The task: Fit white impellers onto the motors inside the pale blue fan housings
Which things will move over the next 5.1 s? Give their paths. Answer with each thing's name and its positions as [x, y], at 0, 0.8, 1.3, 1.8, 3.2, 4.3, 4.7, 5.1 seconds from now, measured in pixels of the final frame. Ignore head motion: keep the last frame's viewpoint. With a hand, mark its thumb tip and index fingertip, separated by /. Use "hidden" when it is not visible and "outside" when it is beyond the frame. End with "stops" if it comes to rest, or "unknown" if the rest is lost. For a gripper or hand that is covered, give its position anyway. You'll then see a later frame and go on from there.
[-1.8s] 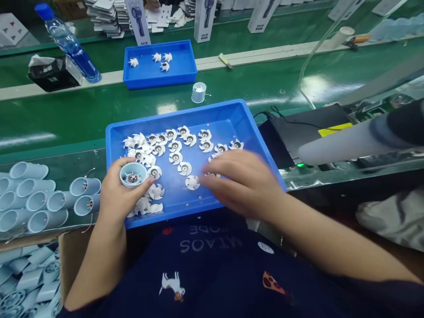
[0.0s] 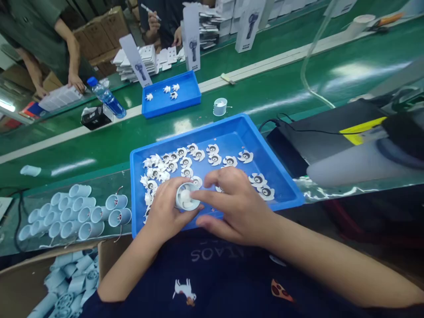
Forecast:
pale blue fan housing: [187, 196] [185, 131] stops
pale blue fan housing: [117, 201] [117, 202] [117, 202] [210, 212] [129, 188] [136, 206] [164, 214] [173, 224]
white dispenser with green cap: [371, 155] hidden hidden [313, 125] [331, 176] stops
white impeller: hidden hidden hidden hidden hidden [175, 202] [183, 202] [188, 202]
left hand: [201, 204]/[191, 185] [136, 141]/[137, 140] [121, 203]/[111, 203] [219, 222]/[217, 199] [143, 194]/[128, 177] [147, 213]/[131, 195] [173, 220]/[163, 199] [170, 223]/[183, 209]

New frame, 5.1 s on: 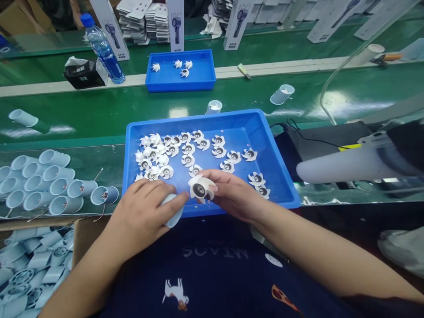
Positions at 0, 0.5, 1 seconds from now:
pale blue fan housing: [172, 210] [178, 218] [185, 199]
white impeller: [201, 188] [208, 196] [205, 192]
left hand: [169, 209]/[188, 196] [179, 215]/[193, 198] [194, 203]/[189, 188]
right hand: [206, 190]/[196, 184] [211, 200]/[201, 191] [208, 200]/[202, 190]

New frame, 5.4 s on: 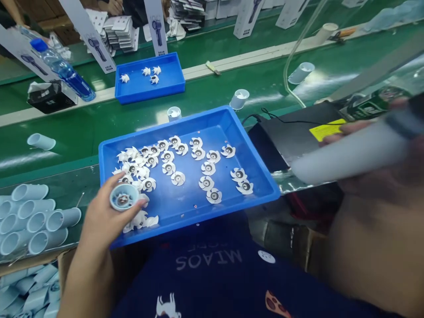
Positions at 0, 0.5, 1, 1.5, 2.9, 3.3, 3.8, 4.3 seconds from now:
pale blue fan housing: [125, 197] [108, 206] [101, 203] [144, 202] [167, 86] [186, 113] stops
pale blue fan housing: [41, 141] [41, 141] [41, 141] [41, 141] [41, 141] [41, 141] [68, 126] [143, 198]
white dispenser with green cap: hidden [347, 158] [347, 158] [347, 158] [347, 158] [347, 158] [359, 135] hidden
white impeller: [178, 178] [177, 178] [182, 186] [176, 194] [167, 98] hidden hidden hidden
left hand: [145, 197]/[129, 173] [138, 203]/[117, 181] [137, 200]/[117, 184] [158, 206]/[149, 185] [172, 107]/[168, 93] [128, 110]/[122, 104] [78, 124]/[69, 125] [141, 202]/[141, 169]

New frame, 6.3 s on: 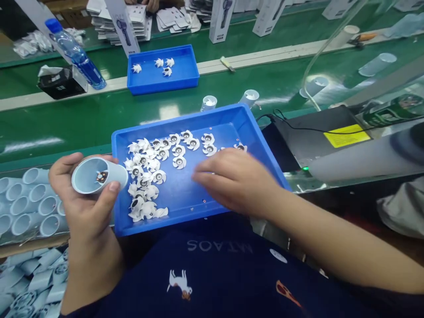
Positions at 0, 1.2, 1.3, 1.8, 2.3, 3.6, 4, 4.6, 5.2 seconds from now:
pale blue fan housing: [98, 175] [138, 179] [133, 182] [178, 195] [185, 195] [178, 107] stops
pale blue fan housing: [38, 176] [38, 176] [38, 176] [38, 176] [38, 176] [33, 185] outside [222, 210] [234, 220]
white dispenser with green cap: [371, 161] [371, 161] [371, 161] [371, 161] [371, 161] [371, 161] [371, 161] [357, 109] [356, 129]
white impeller: hidden [188, 179] [190, 178] [201, 183] [193, 196] hidden hidden hidden hidden
left hand: [127, 186]/[84, 159] [148, 192]/[127, 161] [147, 194]/[124, 161] [184, 207]/[179, 178] [193, 204]/[193, 182] [47, 175]/[29, 172] [30, 142]/outside [227, 222]/[235, 184] [262, 236]/[242, 207]

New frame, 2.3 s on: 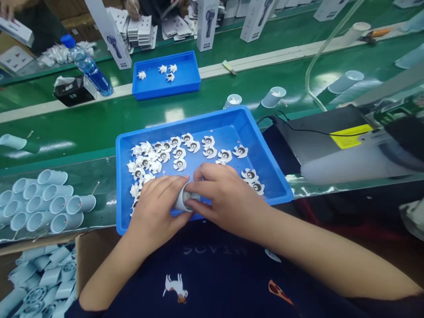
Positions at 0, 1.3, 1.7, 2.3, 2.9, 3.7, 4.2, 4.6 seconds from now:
pale blue fan housing: [185, 197] [221, 97] stops
pale blue fan housing: [53, 178] [34, 188] [5, 148] [220, 213] [229, 221] [100, 194] [99, 213] [104, 210]
white dispenser with green cap: [364, 159] [364, 159] [364, 159] [349, 110] [343, 131] [406, 134] outside outside
left hand: [190, 205]/[190, 183] [59, 176]/[44, 174] [45, 146]/[12, 146] [222, 223]/[228, 186] [256, 237]/[236, 208] [130, 194]/[114, 174] [136, 206]/[124, 186] [138, 205]/[129, 183]

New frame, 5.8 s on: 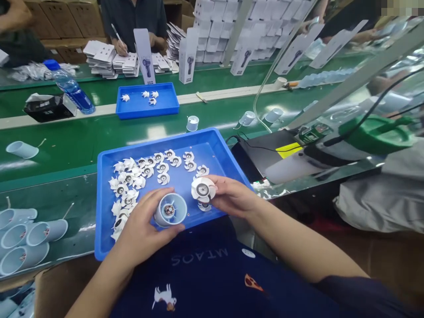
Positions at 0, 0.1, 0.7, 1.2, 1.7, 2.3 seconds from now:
pale blue fan housing: [171, 209] [176, 208] [184, 208] [138, 201] [105, 209] [114, 205]
white impeller: [203, 189] [204, 194] [211, 190] [163, 110] [155, 95] [155, 95]
left hand: [178, 220]/[172, 192] [183, 220]/[179, 192] [192, 217]/[187, 189] [146, 207]/[137, 185] [117, 212]/[106, 191] [125, 211]/[116, 189]
right hand: [207, 191]/[198, 191] [207, 195]/[197, 193] [214, 190]/[207, 193] [160, 112]/[158, 115] [156, 152]/[151, 154] [159, 175]/[155, 164]

